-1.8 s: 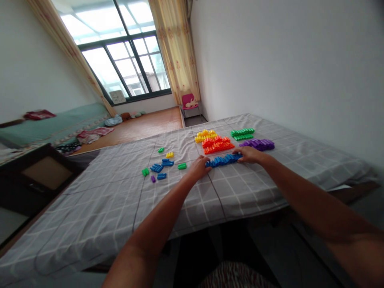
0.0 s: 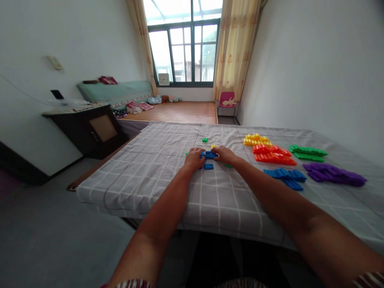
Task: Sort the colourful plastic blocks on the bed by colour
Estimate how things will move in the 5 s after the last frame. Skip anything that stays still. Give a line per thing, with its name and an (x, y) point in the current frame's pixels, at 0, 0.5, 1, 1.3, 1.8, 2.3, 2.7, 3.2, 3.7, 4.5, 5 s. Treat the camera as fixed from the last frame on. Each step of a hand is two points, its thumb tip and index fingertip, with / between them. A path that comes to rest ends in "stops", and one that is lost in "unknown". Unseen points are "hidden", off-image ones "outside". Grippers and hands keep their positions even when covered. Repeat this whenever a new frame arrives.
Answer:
blue plastic block: (213, 155) (216, 155) (214, 159) (214, 159) (214, 159) (214, 159) (214, 159) (214, 159) (213, 158) (206, 165) (208, 163)
blue plastic block: (202, 158) (202, 158) (202, 158) (202, 158) (202, 158) (202, 158) (202, 158) (199, 160) (196, 162) (201, 168) (204, 163)
blue plastic block: (203, 154) (201, 151) (200, 154) (201, 155) (200, 154) (273, 174) hidden hidden hidden hidden hidden
blue plastic block: (209, 153) (211, 153) (213, 152) (215, 153) (250, 163) (308, 185) (306, 184) hidden hidden hidden hidden
left hand: (205, 156)/(206, 151) (199, 149)/(201, 144) (194, 149)/(197, 146) (200, 158)/(203, 153) (199, 156)/(198, 150) (275, 180)/(275, 175) (277, 183)/(278, 181) (219, 156)/(221, 156) (198, 166)/(201, 163) (200, 164)/(203, 161) (201, 165)/(207, 161)
right hand: (214, 159)/(211, 153) (218, 159)/(211, 153) (215, 157)/(213, 148) (215, 158)/(216, 151) (253, 169)/(250, 157) (313, 192)/(308, 180) (316, 190)/(312, 185) (285, 174)/(279, 170) (211, 165)/(209, 160) (217, 172)/(211, 168) (217, 175)/(213, 170)

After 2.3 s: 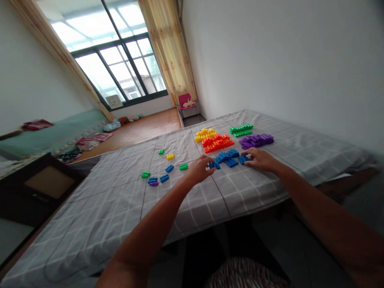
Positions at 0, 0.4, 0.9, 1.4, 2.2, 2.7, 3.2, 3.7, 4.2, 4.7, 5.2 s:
blue plastic block: (164, 178) (164, 178) (164, 178) (164, 178) (164, 178) (169, 182) (174, 184) (178, 186) (192, 184) (237, 159) hidden
blue plastic block: (170, 169) (170, 169) (170, 169) (169, 169) (163, 179) (166, 176) (170, 173) (171, 178) (171, 176) (217, 162) hidden
blue plastic block: (152, 180) (152, 180) (151, 181) (150, 182) (156, 185) (159, 179) (165, 174) (165, 177) (167, 176) (216, 162) hidden
left hand: (215, 169)/(215, 164) (220, 169)/(222, 166) (169, 168)/(173, 166) (156, 184)/(158, 180) (156, 181)/(160, 176) (158, 182)/(164, 174) (161, 173)/(169, 169) (169, 184)/(174, 171) (169, 181)/(173, 173) (221, 168)/(219, 159) (221, 168)/(220, 158)
right hand: (246, 164)/(242, 156) (247, 161)/(244, 159) (219, 160)/(216, 159) (168, 177)/(166, 173) (173, 183)/(166, 181) (173, 186)/(168, 182) (180, 186)/(173, 184) (182, 190)/(178, 186) (197, 189)/(192, 185) (237, 163)/(233, 159) (237, 163)/(234, 160)

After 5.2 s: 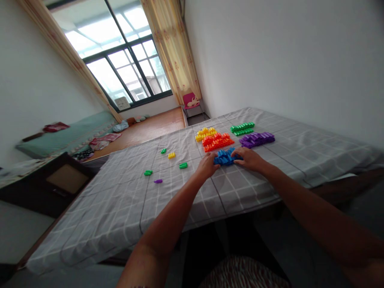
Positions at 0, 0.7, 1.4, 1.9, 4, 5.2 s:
green plastic block: (148, 173) (151, 174) (153, 175) (160, 160) hidden hidden
green plastic block: (183, 166) (183, 166) (181, 172) (216, 136) hidden hidden
yellow plastic block: (172, 155) (172, 155) (172, 155) (172, 155) (172, 155) (208, 132)
left hand: (219, 167)/(219, 157) (149, 171)/(152, 167) (151, 180)/(154, 173) (160, 163)/(160, 160) (160, 158)/(159, 155) (166, 157)/(168, 153)
right hand: (235, 162)/(232, 159) (194, 166)/(189, 165) (182, 178)/(178, 174) (217, 140)/(213, 134) (188, 146)/(185, 145) (210, 134)/(207, 132)

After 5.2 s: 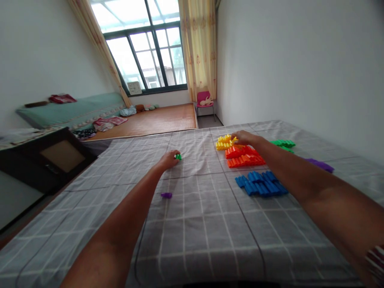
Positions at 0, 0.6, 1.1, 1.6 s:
green plastic block: (178, 157) (225, 145) (298, 149) hidden
left hand: (178, 160)/(181, 155) (224, 154)/(224, 144) (171, 182)/(170, 180) (170, 200)/(171, 193)
right hand: (236, 143)/(232, 141) (226, 147)/(226, 142) (297, 146)/(299, 144) (300, 139)/(300, 139)

